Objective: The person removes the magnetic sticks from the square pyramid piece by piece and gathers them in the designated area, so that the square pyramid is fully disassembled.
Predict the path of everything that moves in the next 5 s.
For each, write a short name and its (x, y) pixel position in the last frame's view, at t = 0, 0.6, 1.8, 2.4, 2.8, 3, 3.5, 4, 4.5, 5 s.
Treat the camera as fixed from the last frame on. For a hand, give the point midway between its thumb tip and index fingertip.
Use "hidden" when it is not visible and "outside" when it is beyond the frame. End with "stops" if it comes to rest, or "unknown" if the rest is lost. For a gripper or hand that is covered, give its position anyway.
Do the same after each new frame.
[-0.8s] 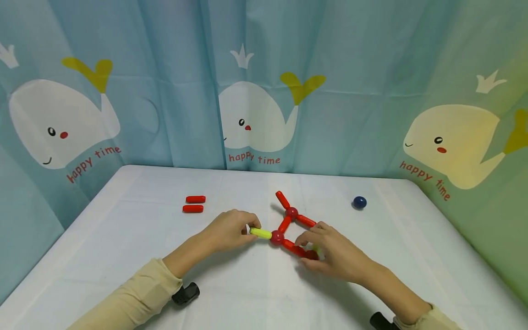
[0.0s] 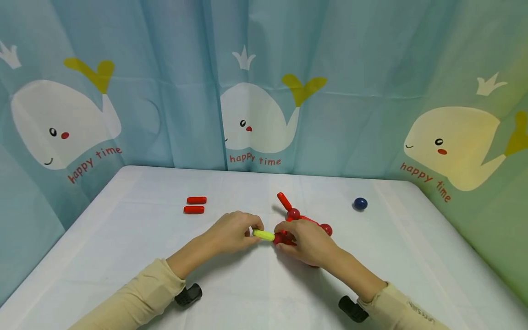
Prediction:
yellow magnetic stick: (264, 236) (264, 236) (194, 219) stops
red magnetic stick: (284, 201) (283, 201) (295, 198) (295, 199) (287, 201) (271, 207) (262, 227) stops
yellow magnetic stick: hidden hidden hidden hidden (330, 230) (319, 223) (310, 225) (311, 227) hidden hidden
red magnetic ball: (326, 230) (324, 228) (336, 227) (335, 228) (329, 224) (315, 215) (301, 216) stops
red magnetic ball: (314, 265) hidden (326, 263) hidden hidden hidden hidden hidden hidden (330, 240)
red magnetic ball: (280, 239) (279, 240) (290, 237) (290, 237) (289, 241) (289, 246) (297, 260) (301, 264) stops
red magnetic ball: (294, 214) (292, 214) (304, 212) (304, 213) (297, 214) (283, 215) (275, 228) (275, 233) stops
red magnetic stick: (288, 222) (287, 222) (299, 219) (299, 219) (294, 222) (286, 226) (284, 242) (287, 247) (286, 247) (293, 256)
red magnetic stick: (309, 220) (308, 220) (319, 218) (319, 219) (313, 218) (299, 215) (288, 222) (289, 226) (286, 226) hidden
left hand: (271, 238) (270, 240) (200, 223) (198, 224) (221, 225) (238, 226) (265, 227) (269, 236) stops
right hand: (288, 244) (288, 245) (299, 239) (299, 241) (295, 246) (297, 251) (304, 267) (308, 272) (295, 242) (285, 237)

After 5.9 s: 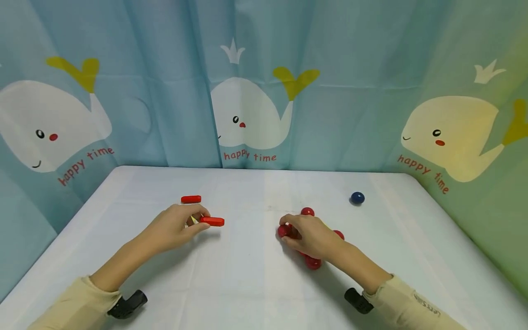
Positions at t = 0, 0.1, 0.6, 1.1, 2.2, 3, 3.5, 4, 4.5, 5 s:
red magnetic stick: (212, 221) (206, 223) (184, 230) stops
yellow magnetic stick: hidden hidden hidden hidden (286, 221) (275, 231) (275, 232) (277, 231) (276, 229) (271, 228)
red magnetic ball: (308, 213) (308, 213) (308, 212) (306, 212) (269, 222) (261, 239) (266, 245) (266, 245) (267, 245) (259, 241)
red magnetic ball: (338, 236) (338, 236) (338, 235) (337, 233) (302, 220) (288, 222) (284, 221) stops
red magnetic ball: (314, 262) (314, 262) (313, 262) (314, 262) hidden hidden (317, 237) (318, 237) (316, 229) (315, 224)
red magnetic ball: (283, 232) (283, 232) (284, 231) (283, 232) (275, 256) (287, 273) (299, 268) hidden hidden hidden
red magnetic stick: hidden hidden hidden hidden (271, 236) (272, 254) (279, 257) (281, 255) (285, 252) (293, 258)
red magnetic stick: hidden hidden hidden hidden (306, 229) (298, 232) (299, 230) (300, 228) (298, 223) (298, 221)
left hand: (218, 225) (212, 226) (192, 233) (190, 234) (254, 232) (275, 243) (278, 248) (279, 249) (280, 249) (273, 245)
right hand: (293, 233) (293, 233) (293, 234) (293, 235) (286, 259) (296, 275) (298, 274) (286, 257) (289, 255) (297, 261)

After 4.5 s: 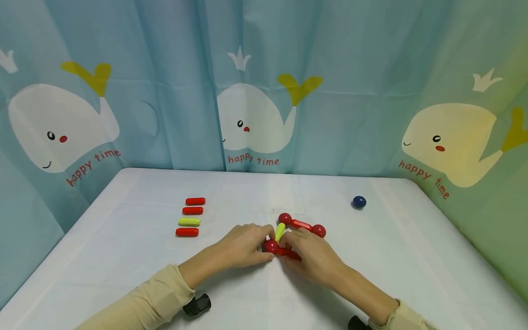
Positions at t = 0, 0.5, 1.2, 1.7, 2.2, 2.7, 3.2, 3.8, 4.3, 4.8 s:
yellow magnetic stick: (280, 231) (274, 230) (277, 232) (280, 234) (282, 241) (278, 253) (279, 264) (280, 263) (281, 260) (282, 251)
red magnetic ball: (271, 247) (263, 242) (267, 248) (272, 253) (279, 257) (286, 271) (293, 278) (300, 265) (300, 261) (302, 252)
red magnetic ball: (285, 220) (284, 220) (284, 223) (285, 225) (284, 228) (273, 240) (268, 247) (261, 257) (262, 256) (265, 247)
red magnetic ball: (318, 231) (318, 226) (319, 226) (320, 227) (317, 225) (297, 222) (284, 222) (257, 225) (257, 224) (260, 218)
red magnetic ball: hidden hidden hidden hidden hidden (325, 245) (315, 241) (291, 225) (291, 224) (293, 219)
red magnetic stick: hidden (320, 234) (320, 237) (324, 240) (322, 238) (310, 233) (300, 232) (274, 225) (274, 224) (276, 218)
red magnetic stick: (288, 253) (297, 259) (295, 260) (299, 262) (303, 265) (307, 268) (308, 267) (295, 241) (295, 239) (297, 233)
red magnetic stick: (301, 225) (301, 223) (301, 224) (302, 226) (301, 227) (286, 230) (275, 237) (258, 233) (258, 231) (262, 225)
left hand: (283, 251) (276, 246) (280, 252) (285, 258) (283, 255) (284, 246) (288, 265) (283, 266) (284, 264) (286, 256)
right hand: (292, 256) (301, 263) (285, 255) (283, 260) (287, 259) (293, 276) (301, 282) (309, 271) (310, 265) (312, 256)

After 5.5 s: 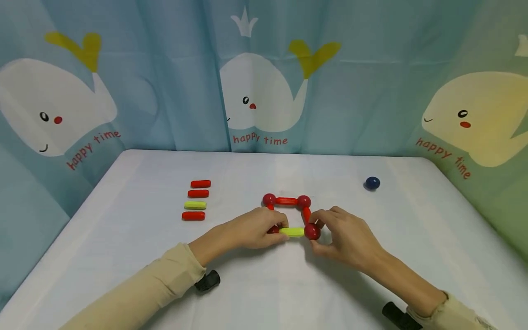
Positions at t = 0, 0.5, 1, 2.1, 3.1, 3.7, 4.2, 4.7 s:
yellow magnetic stick: (292, 232) (290, 232) (291, 234) (291, 235) (280, 232) stops
red magnetic ball: (312, 231) (341, 218) (378, 198) (383, 199) (386, 204) stops
red magnetic ball: (273, 229) (273, 230) (273, 230) (273, 232) (288, 240) (290, 236) stops
red magnetic ball: (269, 201) (270, 200) (270, 201) (270, 202) (275, 205) (278, 204) stops
red magnetic stick: (286, 201) (287, 202) (288, 203) (288, 204) (291, 204) (295, 202) stops
red magnetic stick: (307, 216) (308, 220) (309, 222) (309, 223) (317, 216) (320, 213) stops
red magnetic stick: (271, 208) (271, 208) (271, 209) (272, 209) hidden (284, 219) stops
right hand: (323, 235) (351, 221) (386, 199) (395, 196) (391, 197) (350, 209) (305, 240) (302, 241)

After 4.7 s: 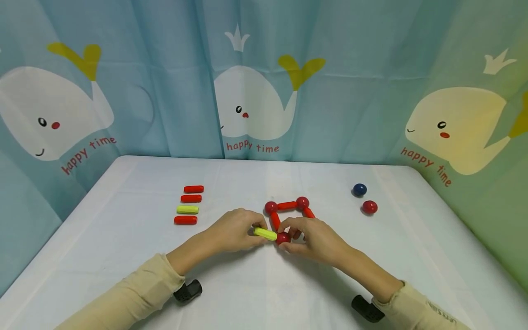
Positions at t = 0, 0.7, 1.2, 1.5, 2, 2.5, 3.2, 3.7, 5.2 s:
yellow magnetic stick: (265, 234) (246, 232) (206, 207) (176, 194) (168, 191) (167, 194) stops
red magnetic ball: (271, 208) (274, 205) (275, 205) (275, 205) (274, 205) (274, 205) (273, 207) (258, 220) (256, 233)
red magnetic ball: (302, 204) (306, 201) (306, 200) (306, 200) (305, 201) (306, 200) (304, 201) (282, 201) (269, 206)
red magnetic stick: (286, 205) (290, 203) (290, 202) (290, 203) (290, 203) (290, 203) (289, 204) (270, 210) (265, 214)
red magnetic stick: (309, 214) (312, 210) (312, 210) (312, 211) (312, 211) (312, 211) (311, 212) (296, 212) (284, 211)
red magnetic stick: (276, 221) (279, 218) (280, 218) (280, 217) (279, 218) (280, 218) (279, 219) (272, 231) (272, 239)
left hand: (276, 240) (256, 238) (217, 212) (189, 199) (179, 194) (176, 198) (181, 192) (239, 209) (276, 240)
right hand: (290, 243) (296, 237) (296, 238) (296, 237) (296, 238) (296, 238) (296, 239) (295, 247) (299, 252)

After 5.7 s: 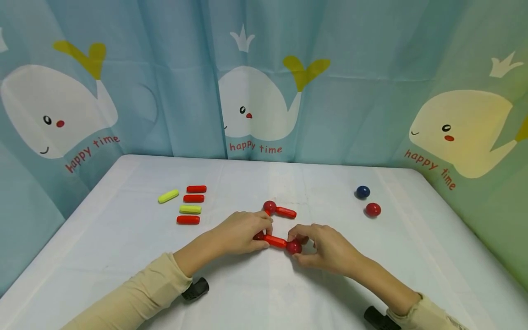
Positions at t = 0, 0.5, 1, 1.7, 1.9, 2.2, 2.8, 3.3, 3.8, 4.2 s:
red magnetic ball: (294, 247) (295, 247) (294, 249) (331, 226) (344, 208) (355, 200) (355, 200) (353, 203) stops
red magnetic ball: (270, 207) (277, 211) (277, 211) (274, 217) (274, 217) (274, 217) (273, 217) (274, 218) stops
red magnetic stick: (285, 213) (292, 219) (292, 220) (286, 232) (286, 232) (285, 232) (286, 232) (285, 232) (287, 233) (290, 234)
red magnetic stick: (276, 242) (278, 242) (277, 243) (265, 237) (265, 238) (265, 238) (265, 238) (265, 238) (265, 238) (269, 240)
right hand: (302, 251) (302, 252) (302, 253) (342, 228) (354, 210) (364, 200) (364, 202) (363, 200) (317, 210) (290, 221)

